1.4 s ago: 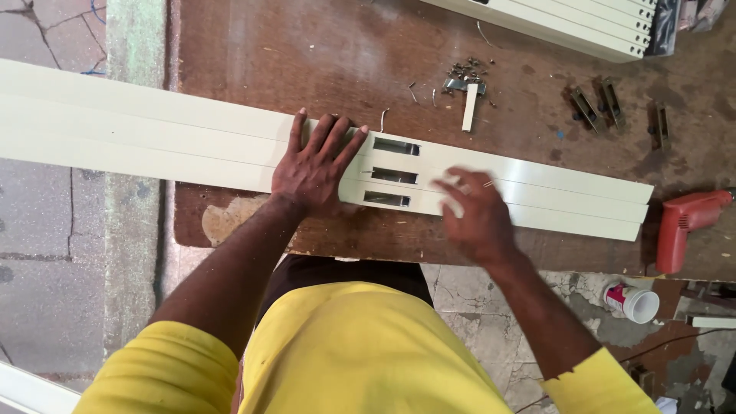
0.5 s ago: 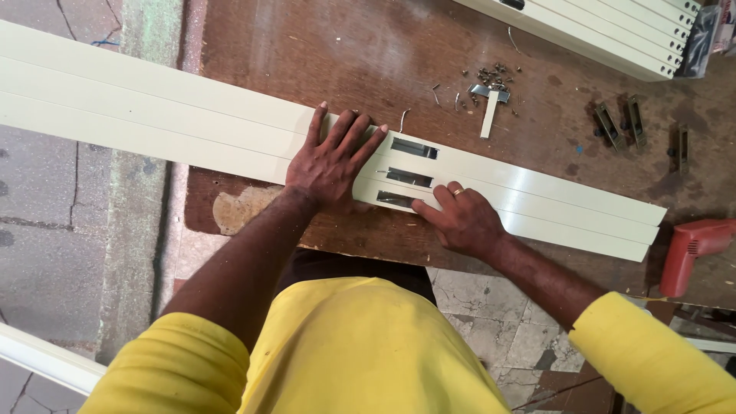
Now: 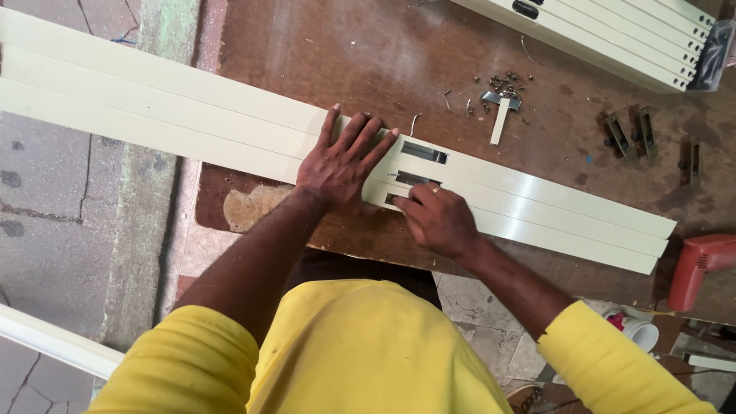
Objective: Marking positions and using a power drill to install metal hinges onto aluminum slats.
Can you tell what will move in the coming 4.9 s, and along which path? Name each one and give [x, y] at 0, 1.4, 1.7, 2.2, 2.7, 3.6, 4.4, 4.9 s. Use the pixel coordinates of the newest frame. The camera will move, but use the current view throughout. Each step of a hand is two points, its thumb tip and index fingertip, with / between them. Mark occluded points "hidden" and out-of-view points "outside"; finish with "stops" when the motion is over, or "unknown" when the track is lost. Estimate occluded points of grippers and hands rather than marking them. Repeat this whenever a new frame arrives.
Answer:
right hand: [408, 213]/[399, 204] [395, 203]/[393, 201] [395, 203]/[393, 204] [392, 199]/[392, 197] [443, 146]/[440, 138] [429, 223]/[416, 202] [423, 209]/[424, 202] [437, 202]/[443, 205]

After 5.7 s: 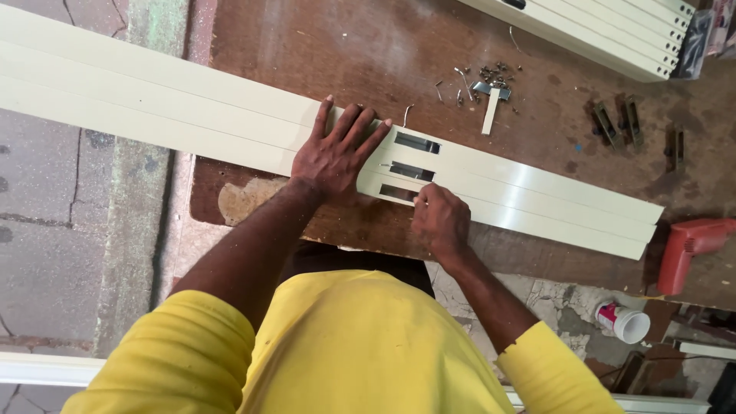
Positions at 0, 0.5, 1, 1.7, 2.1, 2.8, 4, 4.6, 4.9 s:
left hand: [375, 202]/[384, 118] [370, 198]/[385, 119] [370, 198]/[386, 121] [365, 197]/[385, 121] [364, 196]/[385, 120] [366, 200]/[381, 119] [363, 190]/[379, 117] [373, 193]/[377, 114] [374, 197]/[379, 112]
right hand: [426, 195]/[426, 203] [438, 185]/[439, 171] [388, 226]/[394, 193] [400, 211]/[398, 194] [403, 205]/[405, 195] [392, 191]/[401, 198] [371, 183]/[382, 183] [375, 177]/[381, 177] [420, 131]/[422, 136]

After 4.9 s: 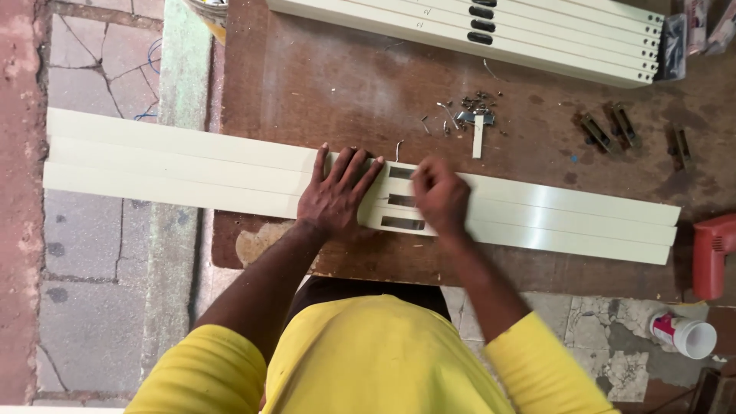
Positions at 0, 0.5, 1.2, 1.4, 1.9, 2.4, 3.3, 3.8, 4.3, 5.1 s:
bronze metal latch: [596, 132] [596, 132] [596, 132] [596, 132] [596, 132] [596, 132] [401, 213] [427, 220] stops
clear plastic hardware packet: [672, 47] [672, 47] [672, 47] [672, 47] [672, 47] [672, 47] [672, 47] [672, 47] [694, 31] [511, 221]
left hand: [382, 232]/[377, 156] [377, 231]/[375, 154] [387, 230]/[389, 158] [371, 217]/[374, 158] [367, 228]/[370, 148] [357, 228]/[357, 143] [368, 219]/[365, 142] [361, 227]/[360, 142] [374, 196]/[356, 147] [428, 208]/[425, 184]
right hand: [417, 168]/[420, 172] [377, 204]/[380, 193] [455, 153]/[448, 141] [440, 157]/[448, 147] [444, 187]/[447, 180] [480, 124]/[482, 124] [394, 215]/[391, 210] [436, 159]/[440, 151] [649, 52]/[656, 47] [456, 200]/[438, 179]

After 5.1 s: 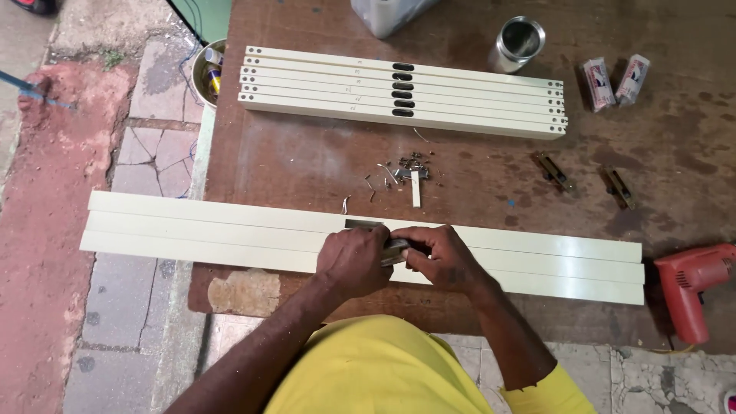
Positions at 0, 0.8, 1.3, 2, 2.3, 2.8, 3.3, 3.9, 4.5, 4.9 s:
clear plastic hardware packet: [393, 250] [378, 223] [392, 228] [386, 245] [365, 243] [349, 258] [339, 252] [312, 249] [314, 242] [289, 249]
bronze metal latch: hidden hidden hidden hidden hidden hidden hidden hidden [391, 215] [416, 226]
left hand: [385, 264]/[381, 242] [379, 207]/[391, 213] [375, 208]/[392, 219] [360, 212]/[371, 217] [344, 205]/[366, 218] [344, 217]/[358, 221] [334, 215]/[345, 221] [335, 204]/[352, 206] [318, 199]/[336, 207] [295, 208]/[313, 213]
right hand: [406, 254]/[391, 237] [389, 242]/[386, 230] [397, 238]/[386, 233] [401, 233]/[402, 228] [415, 232]/[408, 221] [343, 196]/[328, 122] [387, 242]/[383, 235] [395, 159]/[390, 147] [416, 220]/[419, 213] [403, 226]/[404, 221]

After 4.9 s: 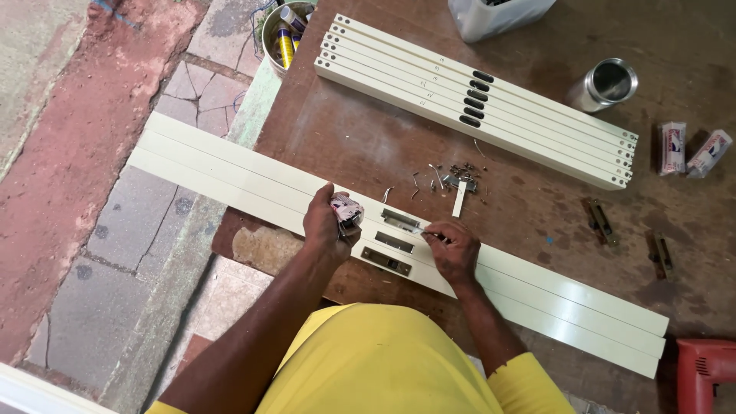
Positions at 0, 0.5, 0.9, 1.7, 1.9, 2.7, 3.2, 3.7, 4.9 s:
clear plastic hardware packet: [346, 213] [347, 216] [349, 218] [340, 212] [340, 214] [414, 227] [424, 236] [391, 189] [268, 74]
bronze metal latch: [437, 237] [397, 218] [395, 218] [401, 231] stops
bronze metal latch: hidden hidden hidden [417, 232] [392, 242] hidden hidden [395, 259] [395, 259]
small black latch fittings: hidden hidden hidden hidden hidden hidden hidden [438, 234] outside
left hand: [329, 185]/[345, 195] [329, 189]/[344, 199] [333, 194]/[347, 202] [321, 191]/[334, 198] [320, 193]/[334, 200] [411, 232]/[411, 201] [419, 246]/[424, 218] [375, 191]/[370, 177] [265, 70]/[263, 74]
right hand: [425, 233]/[428, 229] [410, 230]/[411, 225] [406, 234]/[407, 223] [426, 238]/[425, 229] [408, 249]/[409, 243] [447, 212]/[410, 213] [448, 222]/[426, 216] [453, 220]/[438, 212] [472, 125]/[486, 114]

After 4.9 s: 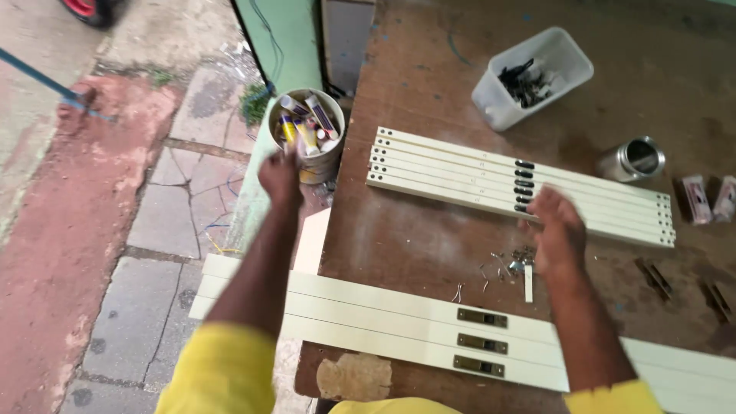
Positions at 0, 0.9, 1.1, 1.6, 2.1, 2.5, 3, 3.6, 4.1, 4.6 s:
left hand: [292, 150]/[288, 152] outside outside [444, 409]/[439, 401] [457, 413]/[450, 406] [467, 412]/[458, 404] stops
right hand: [535, 206]/[542, 190] outside [664, 261]/[662, 265] [533, 270]/[533, 263] [549, 266]/[545, 261] [524, 286]/[525, 286] [510, 260]/[512, 258] stops

